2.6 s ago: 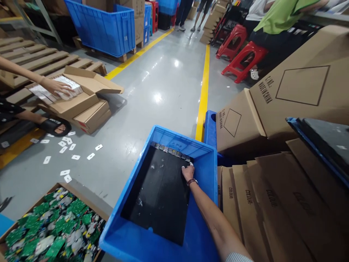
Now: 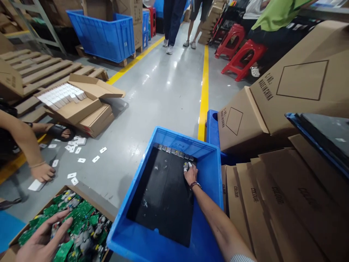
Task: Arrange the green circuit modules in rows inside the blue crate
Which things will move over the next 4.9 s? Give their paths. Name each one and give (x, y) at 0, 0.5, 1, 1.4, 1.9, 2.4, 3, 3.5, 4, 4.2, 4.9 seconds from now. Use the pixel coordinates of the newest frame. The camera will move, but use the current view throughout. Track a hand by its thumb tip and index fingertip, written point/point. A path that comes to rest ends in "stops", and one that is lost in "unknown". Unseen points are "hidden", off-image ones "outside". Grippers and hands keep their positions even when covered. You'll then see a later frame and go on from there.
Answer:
green circuit module: (187, 167) (159, 155) (154, 150) stops
green circuit module: hidden (70, 222) (98, 202) (151, 180) (161, 155) (159, 152) stops
green circuit module: hidden hidden hidden (130, 188) (126, 195) (125, 195) (135, 199) (165, 169) (163, 155) stops
right hand: (186, 169)/(187, 163) (160, 158)/(158, 153) (155, 154)/(155, 150) (148, 176)/(146, 173) (160, 160)/(160, 153) (155, 159)/(154, 154) (130, 205)/(129, 189) (162, 169)/(162, 161) (163, 159)/(165, 152) (163, 158)/(164, 153) (162, 155)/(163, 154)

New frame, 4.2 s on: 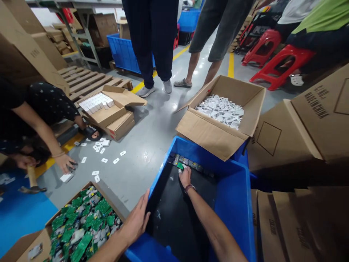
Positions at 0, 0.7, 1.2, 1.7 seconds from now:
left hand: (148, 209)/(148, 187) (147, 209)/(148, 187) (147, 220)/(147, 190) (90, 260)/(88, 241)
right hand: (180, 169)/(181, 164) (179, 166)/(180, 165) (176, 169)/(177, 166) (122, 225)/(116, 216)

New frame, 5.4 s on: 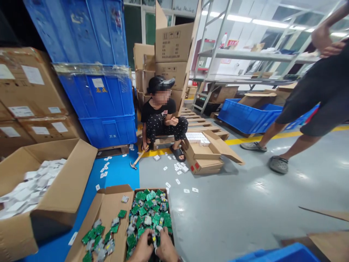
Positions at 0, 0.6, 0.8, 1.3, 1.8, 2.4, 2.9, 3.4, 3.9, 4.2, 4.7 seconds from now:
green circuit module: hidden (188, 233) (241, 260) outside outside outside outside stops
green circuit module: (150, 239) (175, 215) (223, 233) outside outside outside outside outside outside outside outside
left hand: (155, 244)/(156, 234) (181, 212)/(178, 207) (229, 237)/(221, 225) outside outside outside outside outside outside outside outside

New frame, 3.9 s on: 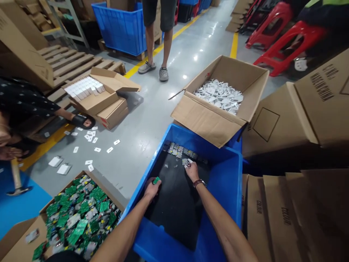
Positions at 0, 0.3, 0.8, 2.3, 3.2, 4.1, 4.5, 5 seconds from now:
green circuit module: (156, 180) (156, 180) (156, 181) (175, 177) (191, 161) hidden hidden hidden
left hand: (160, 179)/(158, 178) (159, 178)/(158, 177) (157, 185)/(159, 174) (149, 179)/(156, 173) (150, 177)/(157, 174) (67, 238)/(68, 227) unknown
right hand: (185, 164)/(186, 160) (185, 158)/(185, 156) (163, 187)/(164, 176) (173, 176)/(174, 171) (188, 162)/(192, 159) (95, 231)/(96, 226) unknown

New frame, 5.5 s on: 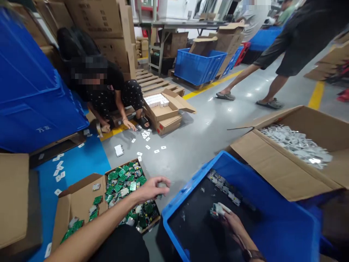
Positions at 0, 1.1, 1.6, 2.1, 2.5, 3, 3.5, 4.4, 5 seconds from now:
green circuit module: (217, 210) (249, 215) (238, 215) (229, 215) (240, 212) (248, 211) (243, 219) (252, 215) (258, 211)
green circuit module: hidden (226, 202) (226, 202) (226, 202) (226, 202) (226, 202) (226, 202) (226, 202) (214, 193)
left hand: (170, 190)/(170, 184) (192, 218)/(197, 207) (206, 211)/(206, 212) (198, 205)/(199, 203) stops
right hand: (218, 206)/(217, 203) (238, 214)/(240, 214) (218, 209)/(219, 205) (223, 214)/(224, 210) (235, 219)/(238, 209) (243, 211)/(244, 205) (236, 222)/(237, 215) (242, 213)/(246, 210) (216, 192)/(213, 194)

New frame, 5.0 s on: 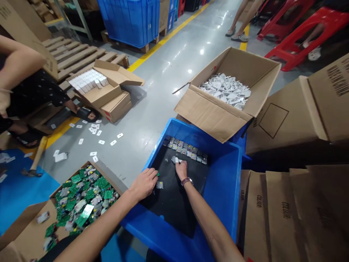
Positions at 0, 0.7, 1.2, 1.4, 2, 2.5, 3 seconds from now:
green circuit module: (175, 159) (179, 161) (165, 151) (163, 149) stops
green circuit module: (160, 185) (160, 185) (160, 185) (160, 185) (160, 185) (160, 185) (164, 176)
green circuit module: (158, 175) (158, 173) (157, 170) (156, 169) (169, 161) (167, 151) (166, 150)
right hand: (176, 158)/(176, 160) (176, 162)/(180, 158) (163, 153)/(164, 147) (156, 175)/(154, 169) (172, 161)/(173, 157) (167, 154)/(167, 149) (166, 179)/(162, 173)

